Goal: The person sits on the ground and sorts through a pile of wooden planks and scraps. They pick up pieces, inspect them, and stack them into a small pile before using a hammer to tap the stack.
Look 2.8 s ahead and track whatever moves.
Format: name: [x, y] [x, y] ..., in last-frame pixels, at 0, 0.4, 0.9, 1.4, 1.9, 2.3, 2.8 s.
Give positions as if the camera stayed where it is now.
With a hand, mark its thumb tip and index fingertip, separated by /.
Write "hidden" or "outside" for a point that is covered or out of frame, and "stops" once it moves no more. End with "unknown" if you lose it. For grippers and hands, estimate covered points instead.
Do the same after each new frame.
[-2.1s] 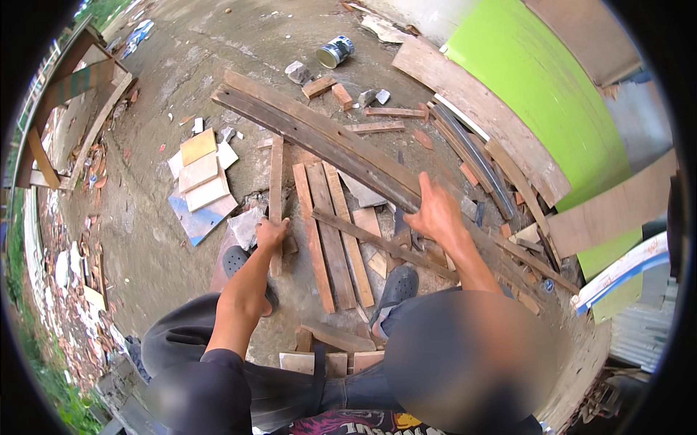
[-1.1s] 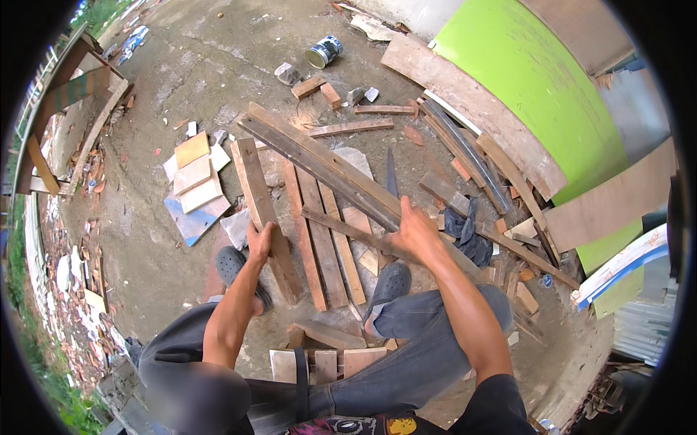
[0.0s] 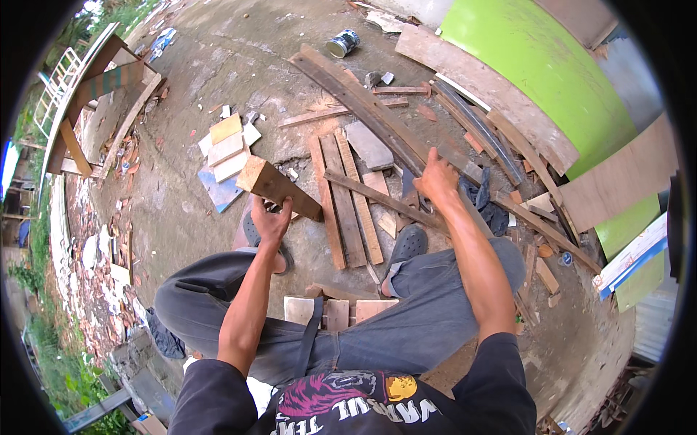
bundle of long dark wooden slats: [408, 147] [429, 139] [466, 158] [485, 151] stops
short thick wooden beam: [285, 192] [280, 188] [275, 183] [274, 171] [267, 176] stops
thin brown wooden strip: [387, 201] [387, 201] [387, 201] [387, 201] [387, 201] [397, 204] [456, 190]
left hand: [287, 198]/[273, 188] [285, 190]/[265, 179] [278, 172]/[263, 170] [265, 153]/[259, 154] [257, 159]/[252, 160] [264, 162]/[254, 164] [268, 159]/[258, 164]
right hand: [419, 180]/[436, 153] [439, 184]/[459, 159] [477, 199]/[490, 180] [489, 177]/[498, 157] [436, 192]/[442, 186] [407, 217]/[412, 206] [462, 211]/[471, 203]

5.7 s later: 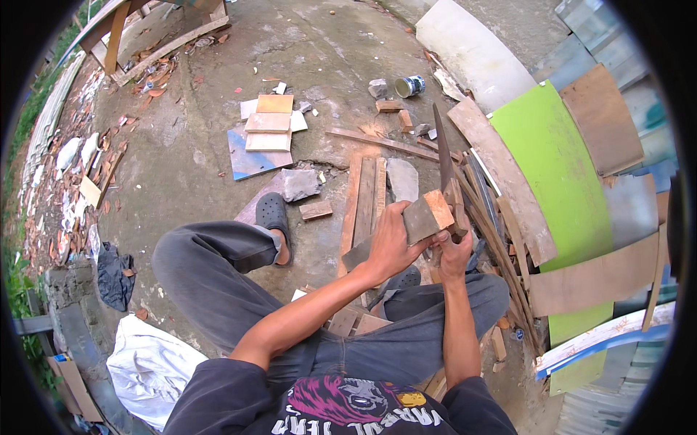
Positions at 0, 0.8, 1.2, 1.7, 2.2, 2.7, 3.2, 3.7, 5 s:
short thick wooden beam: [394, 232] [419, 222] [423, 224] [424, 226] [415, 246] [417, 247] [414, 244] [357, 204] [386, 228]
hand saw with wooden handle: [446, 169] [437, 157] [433, 162] [436, 164] [438, 168] [454, 169] [451, 168] [450, 183] [444, 258]
left hand: [434, 239]/[409, 202] [430, 241]/[413, 199] [434, 242]/[428, 208] [437, 243]/[434, 211] [444, 260]/[427, 229] [448, 278]/[439, 247] [445, 271]/[436, 230] [374, 190]/[356, 170] [437, 186]/[422, 173]
right hand: [440, 235]/[447, 208] [444, 229]/[450, 199] [443, 235]/[444, 200] [449, 234]/[444, 200] [464, 233]/[443, 200] [478, 225]/[455, 196] [470, 222]/[450, 195] [455, 201]/[444, 195] [413, 285]/[428, 286]

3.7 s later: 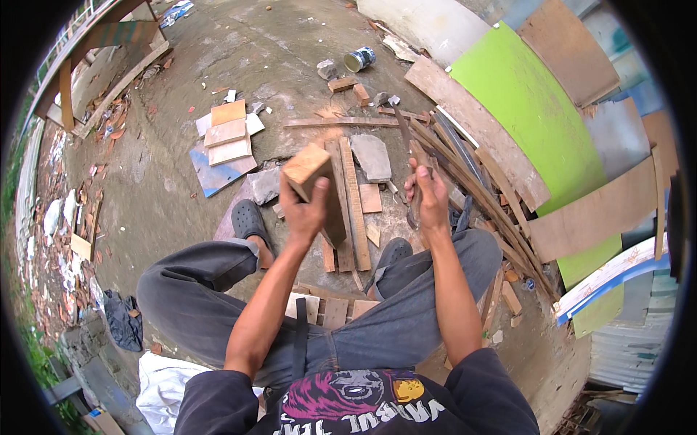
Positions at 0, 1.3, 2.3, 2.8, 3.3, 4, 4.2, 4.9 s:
short thick wooden beam: [319, 196] [367, 216] [363, 221] [354, 228] [344, 223] [353, 225] [377, 232] [371, 236]
hand saw with wooden handle: [411, 150] [428, 228] [398, 240] [398, 249] stops
reddish plank with white spots: hidden [511, 302] [511, 302] [511, 302] [504, 307] [525, 268] [541, 239] [526, 227]
left hand: [324, 179]/[304, 164] [396, 156]/[380, 147] [401, 193]/[384, 187] [391, 210]/[375, 198] [377, 218]/[359, 201] [372, 244]/[362, 207] [419, 225]/[401, 207] [486, 183]/[471, 152]
right hand: [418, 169]/[407, 164] [402, 263]/[419, 260] [403, 277]/[409, 277] [464, 299]/[469, 303] [477, 317]/[487, 317] [494, 291]/[509, 275] [502, 271]/[516, 254] [488, 233]/[461, 230]

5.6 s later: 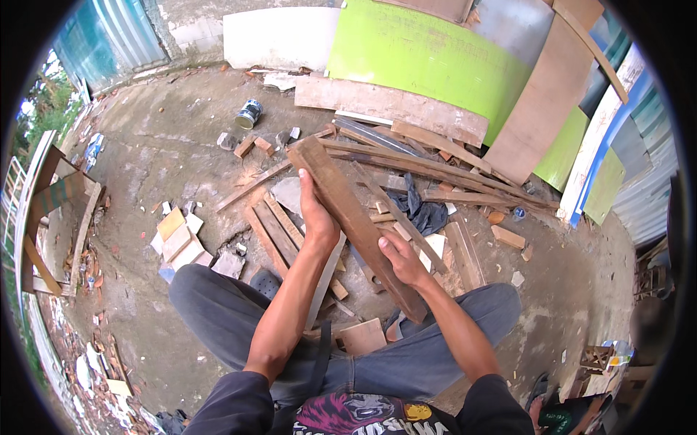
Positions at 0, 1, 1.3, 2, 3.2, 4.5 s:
short thick wooden beam: [326, 274] [326, 274] [326, 274] [339, 253] [329, 258] [335, 253]
reddish plank with white spots: [357, 223] [312, 203] [394, 202] [466, 257] [497, 255] [497, 255]
long beam with white paint stripe: [457, 198] [457, 198] [457, 198] [457, 198] [457, 198] [486, 194]
left hand: [298, 172]/[330, 166] [211, 171]/[219, 147] [324, 157]/[334, 143] [372, 241]/[342, 230] [353, 274]/[320, 249] [357, 271]/[322, 250]
right hand: [383, 239]/[371, 231] [451, 199]/[457, 191] [456, 218]/[458, 203] [464, 269]/[472, 256] [452, 251]/[466, 246] [475, 212]/[476, 195]

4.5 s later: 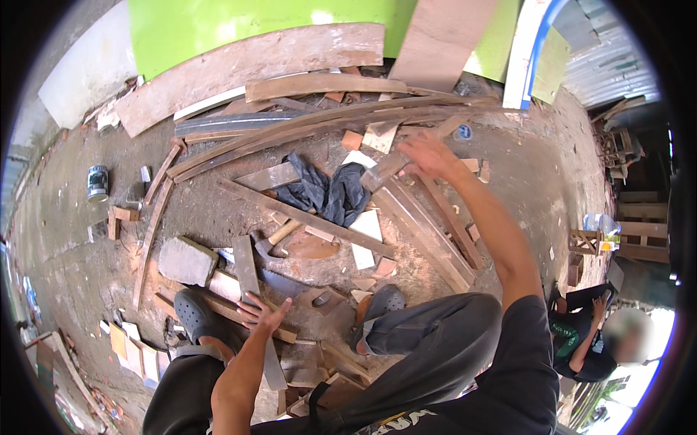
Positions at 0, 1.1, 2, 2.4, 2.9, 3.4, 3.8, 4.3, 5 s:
long beam with white paint stripe: [414, 149] [662, 237] [331, 318] [316, 261] [315, 295] [194, 394] outside outside outside
left hand: [292, 301]/[245, 294] [322, 243]/[293, 227] [310, 297]/[264, 281] unknown

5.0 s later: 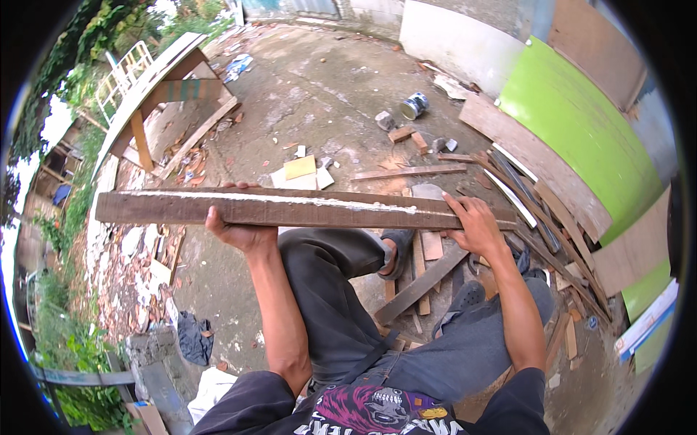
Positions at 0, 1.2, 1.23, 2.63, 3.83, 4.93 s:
long beam with white paint stripe: [310, 209] [443, 175] [427, 192] [412, 240] [398, 242] [390, 245]
claw hammer with wooden handle: [486, 265] [486, 265] [486, 265] [486, 265] [479, 262] [450, 282]
left hand: [211, 212]/[228, 185] [436, 195]/[440, 160] [430, 203]/[434, 170] [400, 249]/[403, 234] [394, 260]/[397, 234] [391, 261]/[398, 234]
right hand: [445, 234]/[447, 193] [509, 231]/[522, 215] [513, 236]/[526, 221] [502, 315]/[513, 307] [489, 268]/[491, 257] [458, 269]/[461, 275]

